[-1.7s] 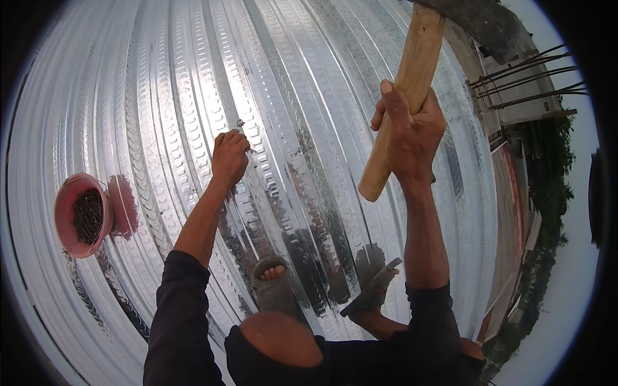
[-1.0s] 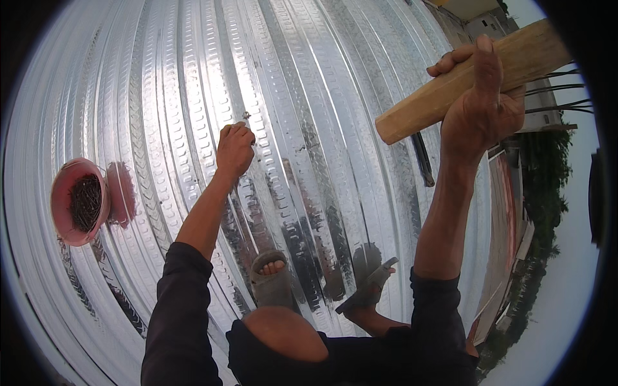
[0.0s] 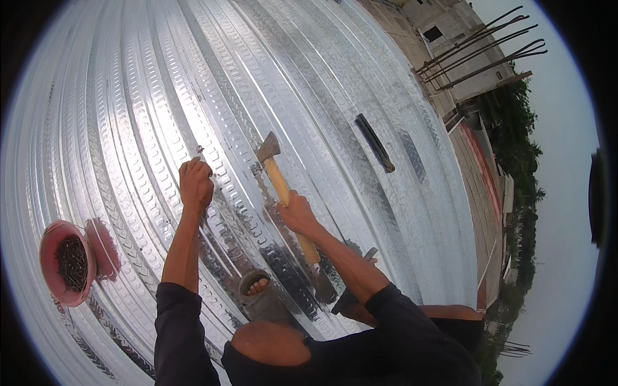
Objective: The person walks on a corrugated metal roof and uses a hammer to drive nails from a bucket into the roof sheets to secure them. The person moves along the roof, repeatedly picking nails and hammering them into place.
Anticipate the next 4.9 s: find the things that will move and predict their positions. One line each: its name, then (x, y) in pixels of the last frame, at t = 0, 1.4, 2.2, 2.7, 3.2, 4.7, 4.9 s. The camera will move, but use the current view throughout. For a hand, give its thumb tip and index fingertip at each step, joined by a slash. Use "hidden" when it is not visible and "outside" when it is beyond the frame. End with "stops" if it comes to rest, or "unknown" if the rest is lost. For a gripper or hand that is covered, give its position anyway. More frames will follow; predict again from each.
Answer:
wooden-handled hatchet hammer: (281, 185) (270, 172) (335, 50) (279, 146) (256, 201) (346, 164) (346, 169)
handful of dark nails: hidden hidden hidden hidden hidden (288, 108) (276, 116)
left hand: (197, 177)/(201, 175) (190, 178)/(194, 176) (193, 179)/(197, 177) (193, 180)/(197, 178) (195, 182)/(199, 180) (296, 109)/(290, 109) (282, 115)/(277, 115)
right hand: (270, 200)/(281, 194) (269, 187)/(279, 184) (285, 97)/(295, 102) (269, 177)/(281, 178) (262, 220)/(274, 215) (345, 183)/(347, 186) (345, 186)/(348, 188)

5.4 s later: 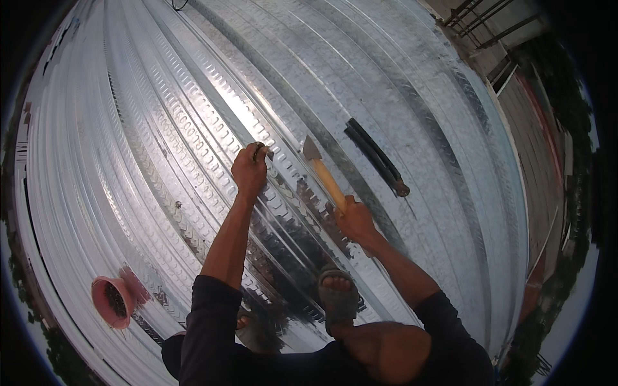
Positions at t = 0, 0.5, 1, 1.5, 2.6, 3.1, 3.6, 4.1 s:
wooden-handled hatchet hammer: (331, 187) (325, 188) (331, 179) (456, 114) (412, 122) (402, 97) (420, 93) (433, 74)
handful of dark nails: (258, 152) (271, 161) (243, 137) (312, 84) (355, 93) (350, 94) (356, 94) (359, 96)
left hand: (265, 148)/(262, 147) (272, 159)/(270, 157) (248, 135)/(246, 136) (321, 85)/(315, 84) (360, 92)/(358, 90) (355, 94)/(350, 95) (361, 95)/(357, 95) (362, 98)/(361, 96)
right hand: (335, 210)/(346, 204) (330, 213)/(339, 208) (335, 212)/(343, 206) (453, 138)/(456, 142) (417, 144)/(419, 139) (406, 119)/(407, 115) (415, 111)/(417, 107) (428, 93)/(427, 97)

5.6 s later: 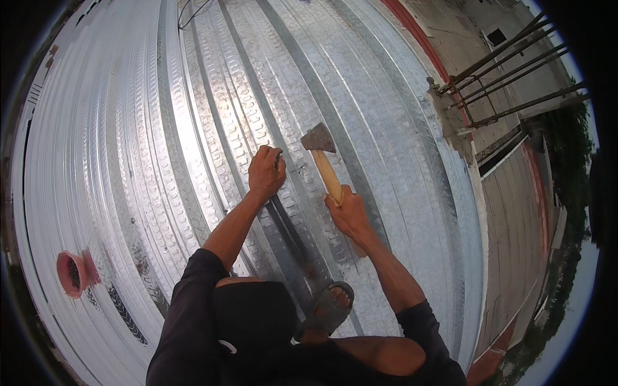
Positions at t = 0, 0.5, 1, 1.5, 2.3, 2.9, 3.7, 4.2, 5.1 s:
wooden-handled hatchet hammer: (330, 179) (323, 195) (327, 197) (430, 192) (324, 201) (334, 200) (350, 157) (319, 191) (508, 130)
left hand: (281, 163)/(280, 155) (277, 160)/(275, 158) (279, 159)/(277, 157) (280, 161)/(278, 159) (274, 168)/(272, 166) (282, 158)/(280, 156) (277, 161)/(275, 158) (272, 157)/(270, 154) (273, 168)/(271, 163)
right hand: (327, 199)/(338, 198) (324, 210)/(335, 210) (328, 217)/(337, 212) (365, 186)/(373, 178) (322, 225)/(330, 219) (329, 220)/(338, 215) (345, 190)/(350, 182) (318, 205)/(326, 199) (429, 105)/(435, 99)

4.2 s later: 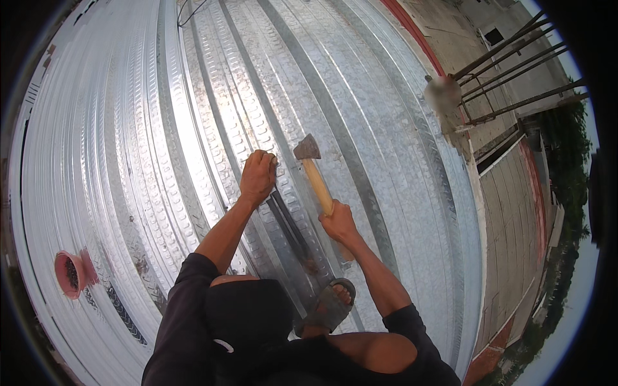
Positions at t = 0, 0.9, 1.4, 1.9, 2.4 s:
wooden-handled hatchet hammer: (320, 187) (505, 122) (425, 94) (332, 143) (334, 196)
right hand: (319, 201)/(327, 195) (428, 99)/(434, 94) (370, 137)/(375, 135) (330, 183)/(337, 179) (335, 229)/(340, 224)

